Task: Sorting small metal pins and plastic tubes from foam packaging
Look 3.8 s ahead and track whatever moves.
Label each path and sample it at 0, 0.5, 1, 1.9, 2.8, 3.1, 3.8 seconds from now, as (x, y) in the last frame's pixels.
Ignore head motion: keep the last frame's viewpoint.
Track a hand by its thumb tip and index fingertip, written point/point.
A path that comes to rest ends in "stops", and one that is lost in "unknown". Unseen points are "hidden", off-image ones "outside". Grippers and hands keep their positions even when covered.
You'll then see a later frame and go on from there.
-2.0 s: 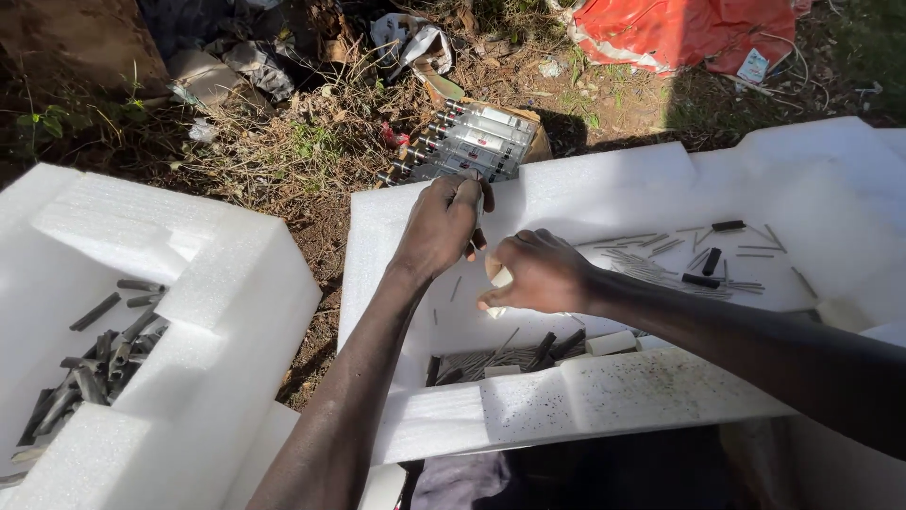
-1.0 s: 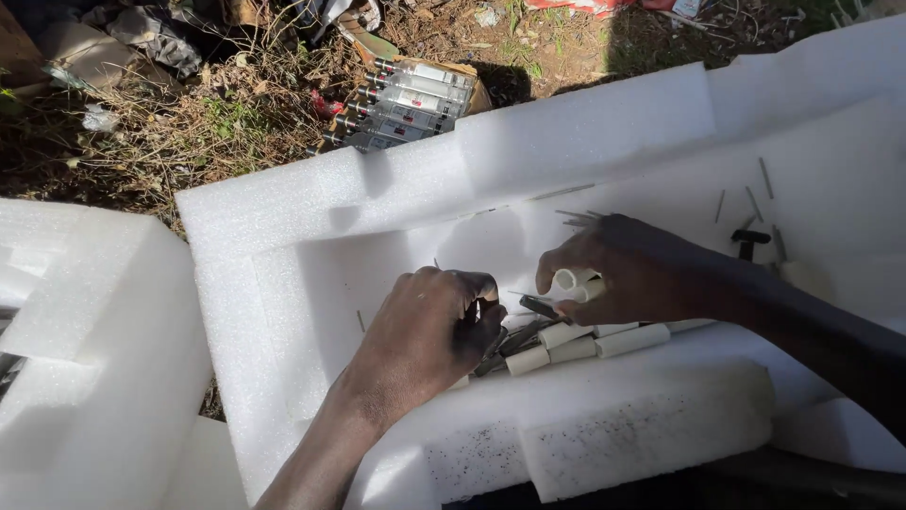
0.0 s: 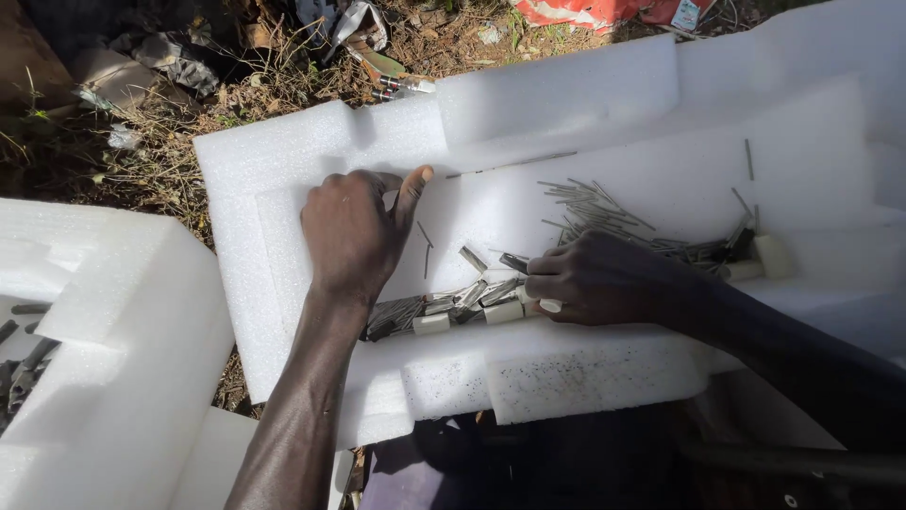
large white foam tray: (573, 227) (564, 228) (561, 226) (563, 211) (536, 217) (544, 213) (539, 221)
bunch of short white plastic tubes: (546, 300) (628, 184) (585, 212) hidden (543, 266) (545, 267) (547, 277)
left hand: (425, 166)/(396, 187) (455, 242)/(433, 191) (461, 261)/(450, 192) (467, 251)/(427, 190) (457, 301)/(444, 302) (443, 312)/(431, 318) (454, 317)/(450, 314)
right hand: (536, 306)/(549, 299) (606, 188)/(598, 161) (560, 220)/(537, 199) (542, 191)/(544, 185) (550, 284)/(538, 258) (549, 288)/(525, 257) (552, 299)/(540, 283)

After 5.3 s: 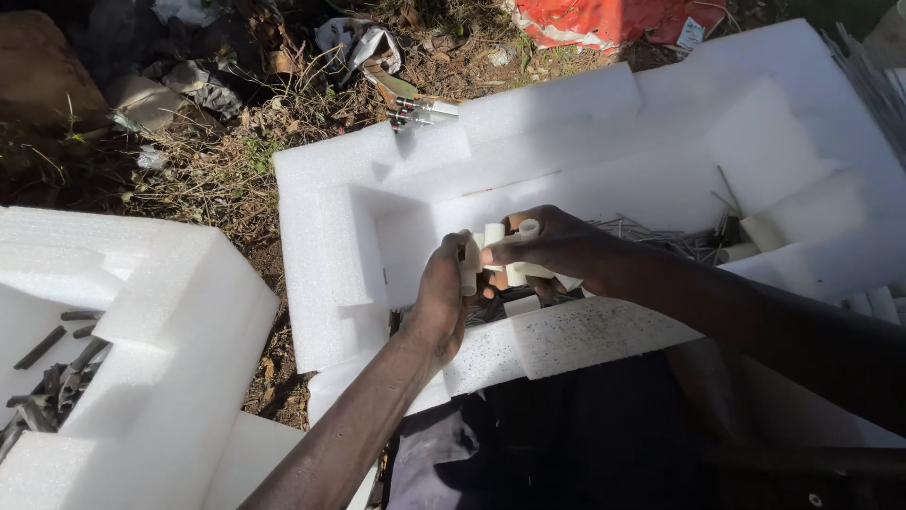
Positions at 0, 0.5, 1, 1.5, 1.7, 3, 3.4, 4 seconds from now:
bunch of short white plastic tubes: (507, 252) (512, 229) (532, 222) (753, 78) outside hidden hidden hidden
pile of thin metal pins: (644, 241) (644, 241) (644, 241) (644, 241) (644, 241) hidden (601, 218) (616, 220)
left hand: (464, 239)/(486, 257) (466, 203)/(486, 200) (513, 199)/(523, 172) (541, 236)/(545, 229) (534, 257)/(543, 267) (525, 290)/(556, 267) unknown
right hand: (487, 255)/(496, 264) (495, 231)/(503, 235) (506, 214)/(512, 188) (746, 39)/(729, 59) outside (603, 247)/(587, 234) (601, 246)/(596, 249) (618, 268)/(600, 249)

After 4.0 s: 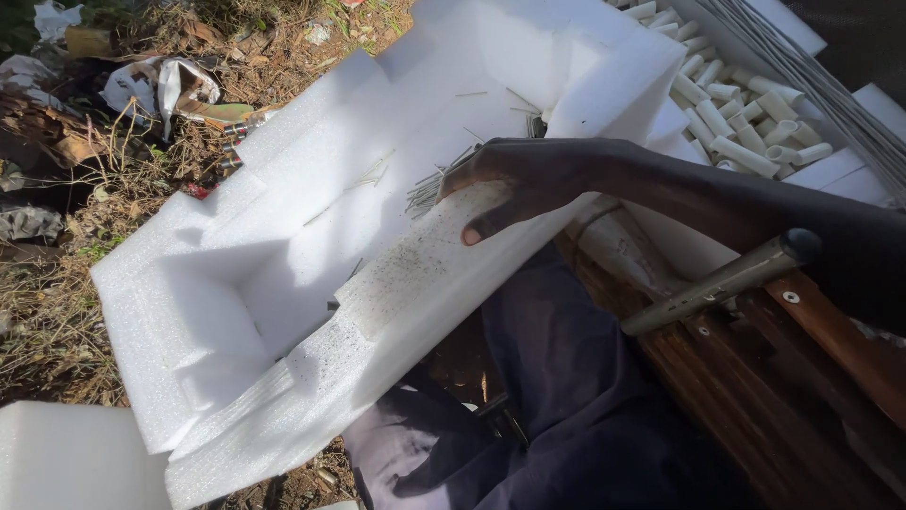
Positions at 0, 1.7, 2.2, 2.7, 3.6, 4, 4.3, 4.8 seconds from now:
large white foam tray: (379, 234) (381, 232) (359, 198) (327, 193) stops
bunch of short white plastic tubes: hidden hidden (439, 207) (439, 207) (437, 200) (434, 197) (435, 196) (427, 192)
pile of thin metal pins: (429, 191) (440, 188) (421, 186) (394, 175) hidden hidden hidden hidden
right hand: (460, 233)/(444, 216) (496, 269)/(435, 209) (493, 265)/(461, 219) (484, 287)/(448, 225) (458, 176)/(442, 167) (488, 156)/(498, 162) (481, 165)/(494, 161) (423, 200)/(418, 172)

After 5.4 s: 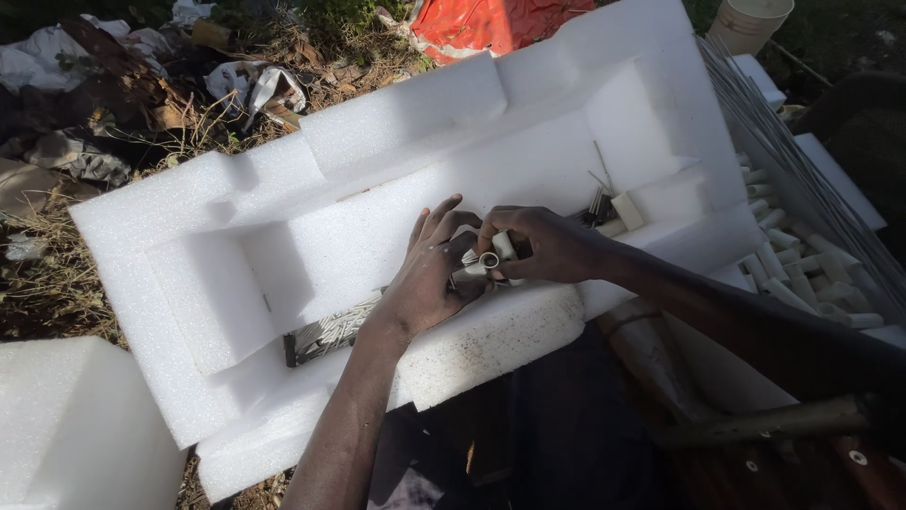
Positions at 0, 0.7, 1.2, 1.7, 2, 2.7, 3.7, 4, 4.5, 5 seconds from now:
large white foam tray: (425, 238) (425, 238) (425, 238) (425, 238) (425, 238) (425, 238) (462, 225) (440, 232) (427, 241) (418, 238)
bunch of short white plastic tubes: (490, 258) (537, 246) (481, 265) (513, 227) (508, 239) (510, 246) hidden hidden hidden hidden
bunch of short white plastic tubes: (623, 215) (623, 215) (623, 215) (623, 215) (623, 215) (623, 215) (623, 215) (623, 215) (611, 215) (600, 215)
left hand: (491, 287)/(479, 259) (455, 269)/(472, 249) (426, 259)/(438, 253) (434, 300)/(454, 278) (450, 293)/(472, 269) (455, 276)/(467, 253) (461, 285)/(465, 250) (463, 285)/(466, 254) (456, 287)/(468, 250) (449, 279)/(465, 245)
right hand: (489, 274)/(485, 251) (497, 225)/(508, 245) (480, 277)/(471, 264) (489, 225)/(481, 224) (494, 248)/(484, 248) (504, 262)/(508, 252) (808, 180)/(802, 180) (745, 107)/(745, 100) (607, 203)/(591, 187) (606, 182)/(597, 183)

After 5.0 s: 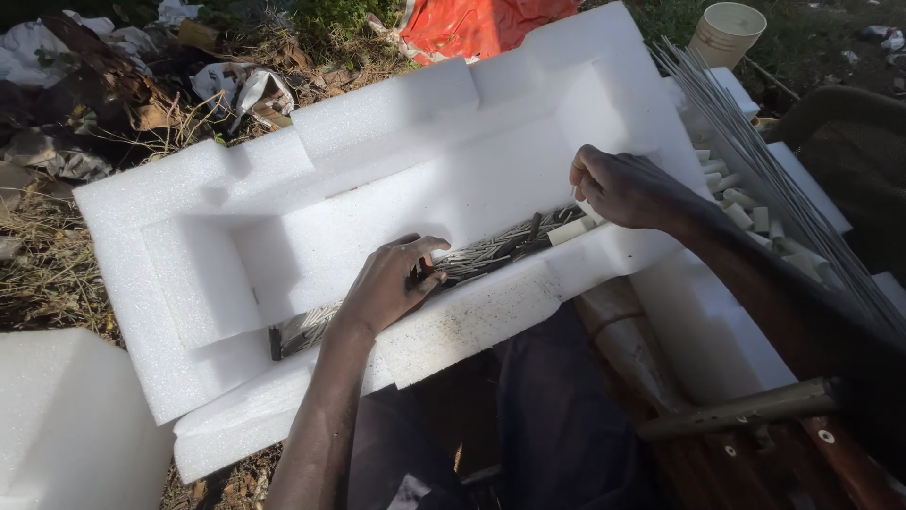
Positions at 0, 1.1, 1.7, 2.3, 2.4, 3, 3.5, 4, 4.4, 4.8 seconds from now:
large white foam tray: (408, 234) (410, 234) (419, 231) (415, 231) (414, 232) (416, 229) (417, 229) (428, 228) (437, 219) (437, 219)
bunch of short white plastic tubes: (583, 217) (569, 240) (550, 241) (555, 235) (550, 240) (540, 235) (557, 216) (487, 268) (451, 257) (459, 282)
left hand: (437, 277)/(453, 243) (442, 279)/(456, 250) (439, 274)/(458, 248) (438, 273)/(457, 249) (438, 274)/(457, 249) (438, 272)/(457, 248) (438, 271)/(457, 247) (428, 258)/(448, 241) (347, 270)/(372, 259) (324, 293)/(354, 286)
right hand: (589, 184)/(580, 186) (575, 222)/(579, 219) (546, 248)/(553, 253) (560, 245)/(536, 255) (553, 253)/(529, 256) (533, 260)/(535, 243) (516, 207)/(525, 214) (481, 279)/(484, 268) (428, 261)/(422, 267) (437, 303)/(455, 299)

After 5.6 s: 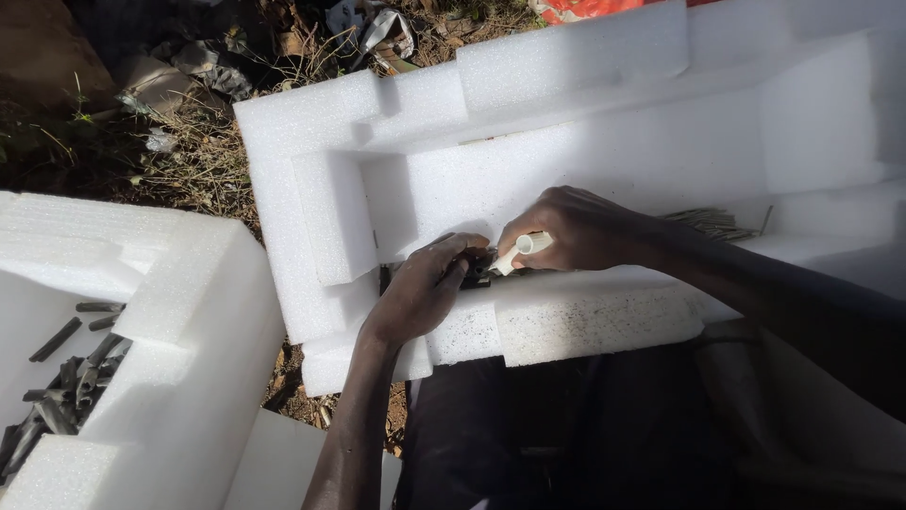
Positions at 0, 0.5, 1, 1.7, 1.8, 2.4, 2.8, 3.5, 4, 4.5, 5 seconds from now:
large white foam tray: (573, 184) (559, 194) (522, 194) (519, 201) (518, 202) (521, 202) (531, 202) (542, 202) (556, 189) (626, 192) (713, 107)
bunch of short white plastic tubes: (524, 248) (594, 227) outside hidden hidden hidden hidden hidden hidden hidden hidden
pile of thin metal pins: (528, 252) (528, 252) (528, 252) (528, 252) (528, 252) (528, 252) (528, 252) (528, 252) (514, 250) (510, 216) (564, 138)
left hand: (464, 261)/(489, 240) (475, 272)/(500, 249) (472, 279)/(486, 247) (465, 280)/(479, 250) (463, 281)/(476, 251) (468, 279)/(479, 250) (477, 284)/(489, 253) (498, 296)/(496, 269) (598, 347)/(574, 311) (639, 233)/(521, 244) (538, 141)/(495, 128)
right hand: (518, 261)/(506, 261) (584, 244)/(593, 245) outside outside outside outside outside (689, 223)/(700, 227) (678, 237)/(694, 245) (631, 268)/(623, 271) (685, 221)/(646, 221)

